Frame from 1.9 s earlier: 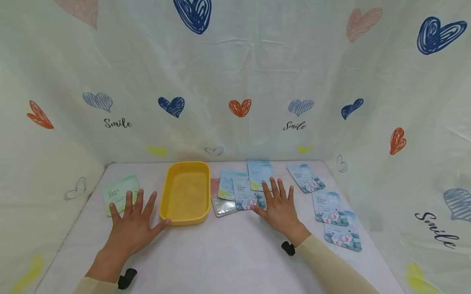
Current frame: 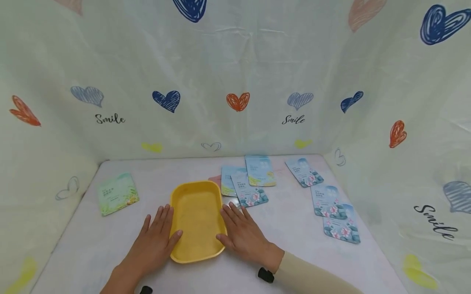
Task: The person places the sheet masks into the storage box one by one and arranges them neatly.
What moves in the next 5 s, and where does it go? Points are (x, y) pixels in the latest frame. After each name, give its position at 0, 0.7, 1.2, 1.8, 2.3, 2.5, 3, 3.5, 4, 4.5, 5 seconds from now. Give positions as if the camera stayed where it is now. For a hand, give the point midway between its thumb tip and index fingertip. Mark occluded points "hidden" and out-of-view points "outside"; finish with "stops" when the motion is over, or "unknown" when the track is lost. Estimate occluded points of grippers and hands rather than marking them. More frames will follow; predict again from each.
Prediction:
yellow plastic storage box: (197, 221) (197, 212) (201, 210) stops
pink and silver mask packet: (218, 180) (218, 180) (218, 180) (218, 180) (218, 180) (218, 180) (218, 180) (245, 194) stops
blue and yellow mask packet: (230, 180) (230, 180) (230, 180) (230, 180) (253, 187) (265, 194) (268, 195) (274, 196) stops
blue and yellow mask packet: hidden hidden (253, 166) (272, 168) stops
blue and yellow mask packet: (260, 171) (260, 171) (267, 170) (301, 175) stops
blue mask packet with pink flowers: (249, 189) (249, 189) (251, 180) (290, 189) (298, 190) stops

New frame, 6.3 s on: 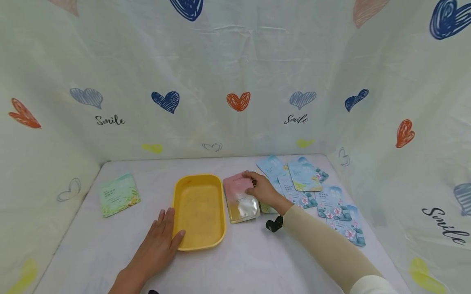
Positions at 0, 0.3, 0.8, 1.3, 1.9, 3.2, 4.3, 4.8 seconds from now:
pink and silver mask packet: (241, 198) (241, 200) (241, 207) (255, 188) (247, 179) (202, 206) (206, 208) (207, 211)
right hand: (241, 184) (242, 189) (245, 199) (262, 178) (253, 171) (204, 197) (213, 195) (252, 185)

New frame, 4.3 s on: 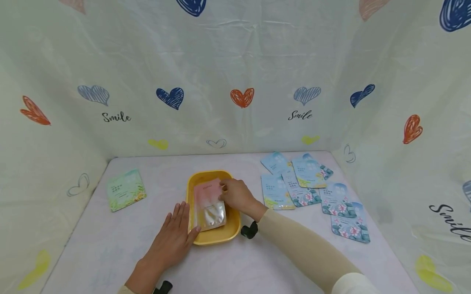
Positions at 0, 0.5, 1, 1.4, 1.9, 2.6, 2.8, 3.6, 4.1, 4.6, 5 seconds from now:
blue and yellow mask packet: (277, 192) (275, 192) (274, 192) (264, 199) (263, 203) (263, 203) (263, 203) (262, 194) (260, 191) (261, 182) (245, 179)
right hand: (217, 191) (256, 181) (275, 200) (264, 208) (262, 194) (261, 196) (261, 197) (263, 184) (264, 182) (267, 173) (251, 170)

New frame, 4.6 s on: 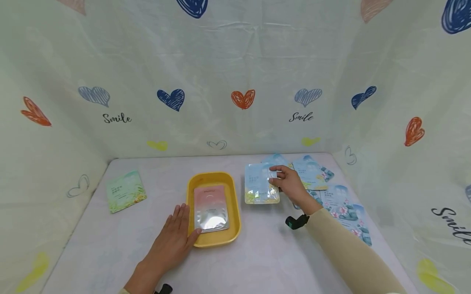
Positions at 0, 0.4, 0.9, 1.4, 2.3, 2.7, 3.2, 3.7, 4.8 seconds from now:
blue and yellow mask packet: (261, 184) (245, 180) (214, 193) (207, 200) (207, 202) (209, 205) stops
blue and yellow mask packet: (277, 162) (277, 162) (277, 162) (277, 162) (277, 162) (277, 162) (277, 162) (276, 165) (251, 182)
right hand: (268, 175) (252, 172) (218, 182) (210, 189) (211, 190) (221, 184) (262, 169) (273, 174) (242, 190)

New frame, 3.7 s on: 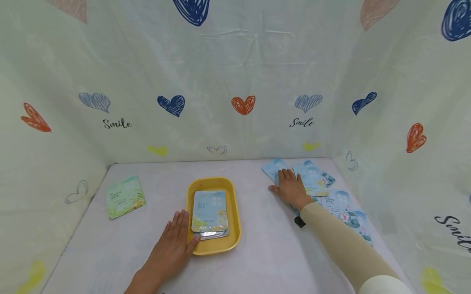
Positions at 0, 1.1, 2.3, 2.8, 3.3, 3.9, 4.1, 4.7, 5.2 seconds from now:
blue and yellow mask packet: (277, 171) (251, 188) (262, 210) (264, 211) (265, 205) (259, 203) (258, 205) (261, 188) (251, 184)
right hand: (273, 179) (243, 196) (256, 203) (262, 201) (263, 188) (260, 188) (259, 191) (266, 177) (257, 172)

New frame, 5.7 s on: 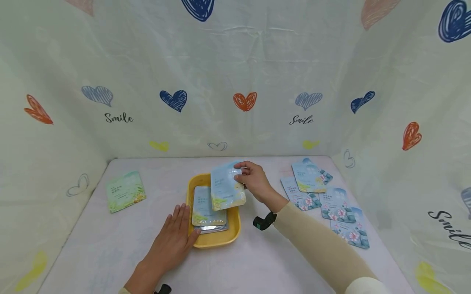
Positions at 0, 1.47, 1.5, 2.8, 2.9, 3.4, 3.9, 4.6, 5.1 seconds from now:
blue and yellow mask packet: (227, 186) (208, 203) stops
blue mask packet with pink flowers: (300, 194) (300, 194) (300, 194) (299, 192) (299, 192) (283, 190) (265, 196) stops
right hand: (231, 173) (214, 187) (215, 186) (301, 204) (299, 205) (278, 205) (261, 210) (261, 194) (262, 187)

